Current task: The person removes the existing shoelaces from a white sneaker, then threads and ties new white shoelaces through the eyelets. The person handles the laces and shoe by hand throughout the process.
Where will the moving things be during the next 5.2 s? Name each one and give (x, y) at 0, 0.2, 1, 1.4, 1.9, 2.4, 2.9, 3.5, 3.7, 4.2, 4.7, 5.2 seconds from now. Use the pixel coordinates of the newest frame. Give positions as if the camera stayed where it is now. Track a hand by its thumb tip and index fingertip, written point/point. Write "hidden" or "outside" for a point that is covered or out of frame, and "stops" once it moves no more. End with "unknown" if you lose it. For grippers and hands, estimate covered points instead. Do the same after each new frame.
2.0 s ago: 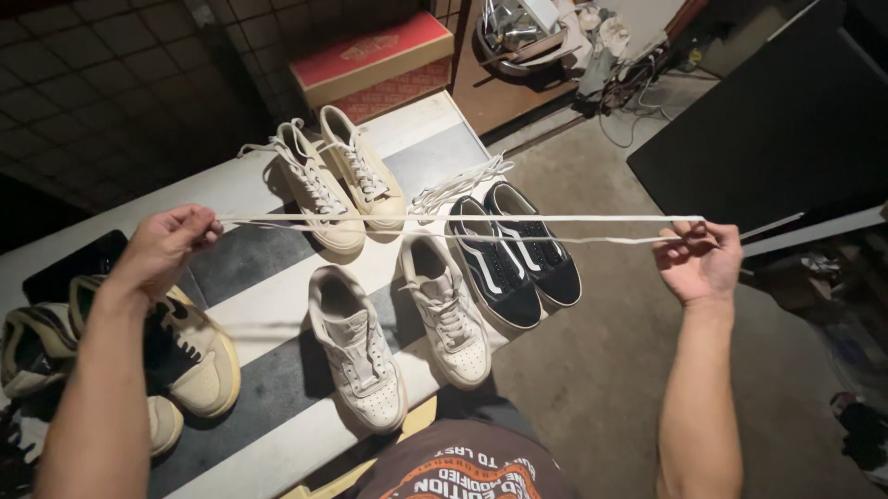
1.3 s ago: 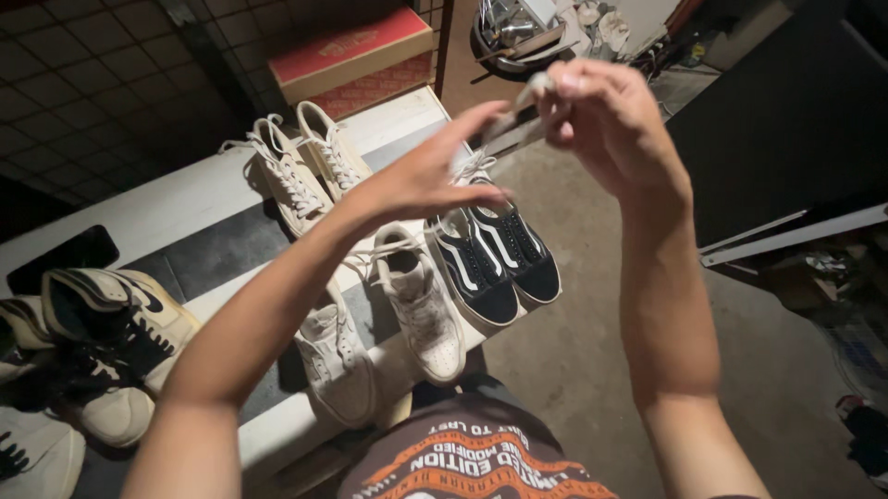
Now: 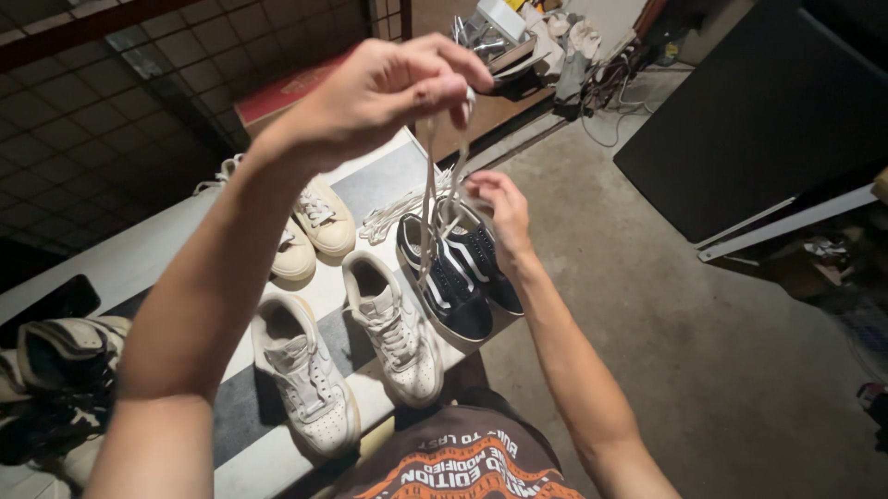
loose white shoelace: (444, 173) (441, 199) (415, 197) (378, 163) (399, 112) (394, 123) (388, 127) (392, 117) (391, 112) (389, 128) (366, 142) (366, 142)
white sneaker's threaded lace: (394, 334) (394, 334) (394, 334) (394, 334) (394, 334) (394, 334) (394, 334) (394, 334) (394, 334) (394, 334) (394, 334) (412, 299)
cream low-top sneaker: (323, 215) (323, 215) (323, 215) (323, 215) (323, 215) (339, 170) (299, 192) (279, 184) stops
cream low-top sneaker: (290, 249) (290, 249) (290, 249) (290, 249) (290, 249) (290, 249) (243, 166) (233, 203) stops
left hand: (455, 94)/(466, 121) (460, 124)/(465, 151) (302, 110)/(314, 132) (262, 110)/(278, 131) (341, 130)/(338, 132) (350, 136)/(344, 142) (325, 154)/(319, 158) (318, 144)/(320, 127) (344, 147)/(334, 121) (319, 152)/(316, 154) (353, 160)/(349, 149) (369, 267)/(359, 230)
right hand: (484, 186)/(469, 177) (480, 183)/(421, 199) (490, 243)/(493, 262) (468, 193)/(470, 207) (457, 91)/(459, 102) (438, 105)/(438, 112) (444, 106)/(438, 104) (477, 90)/(470, 84) (461, 102)/(450, 92) (459, 108)/(446, 93) (457, 117)/(445, 103) (409, 268)/(391, 250)

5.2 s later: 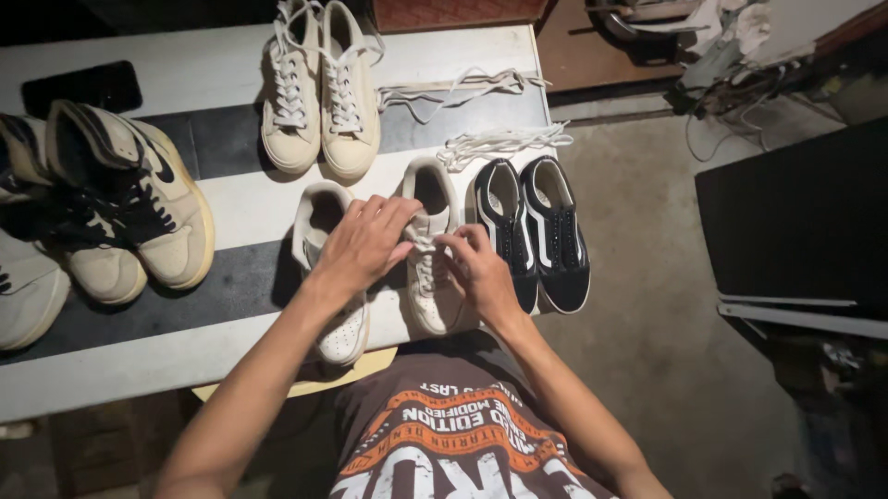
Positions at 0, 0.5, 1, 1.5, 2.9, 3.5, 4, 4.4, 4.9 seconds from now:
white sneaker's threaded lace: (427, 261) (437, 253) (437, 245) (434, 244) (426, 247) (438, 259) (430, 250) stops
left hand: (409, 249)/(415, 207) (407, 258)/(407, 247) (423, 254)/(424, 239) (437, 223)/(432, 209) (434, 248)/(428, 238) (451, 237)/(448, 229) (422, 261)/(419, 238) (419, 241)/(413, 234) (416, 241)/(409, 234)
right hand: (449, 266)/(440, 240) (435, 265)/(433, 237) (432, 251)/(450, 233) (432, 255)/(444, 230) (440, 252)/(446, 242) (451, 253)/(451, 240) (520, 229)/(512, 240) (440, 260)/(440, 237) (443, 268)/(442, 245)

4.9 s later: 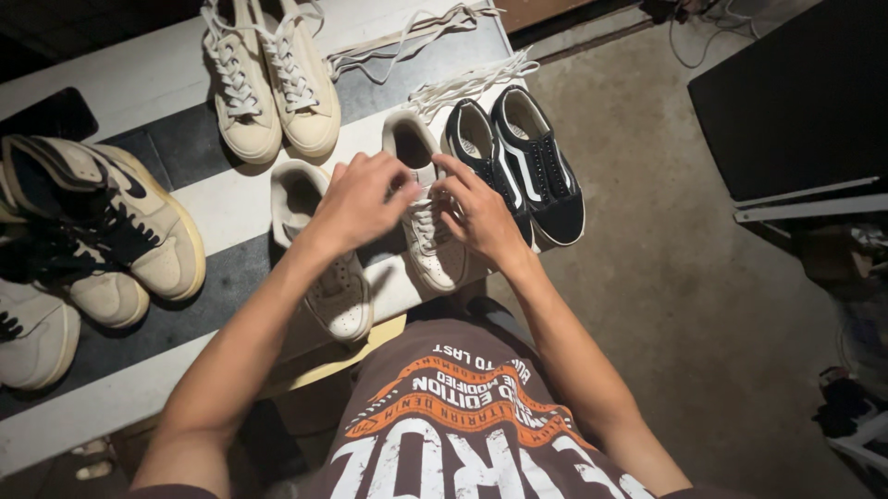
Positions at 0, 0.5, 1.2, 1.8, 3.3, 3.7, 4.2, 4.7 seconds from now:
white sneaker's threaded lace: (425, 215) (428, 210) (429, 191) stops
left hand: (411, 193)/(402, 187) (391, 178)/(390, 170) (412, 172)/(406, 153) (431, 183)/(426, 174) (440, 206)/(429, 189) (430, 205)/(427, 181) (429, 184)/(428, 173) (426, 199)/(435, 179)
right hand: (443, 215)/(438, 191) (456, 197)/(457, 182) (446, 177)/(432, 185) (449, 180)/(434, 194) (433, 184)/(445, 185) stops

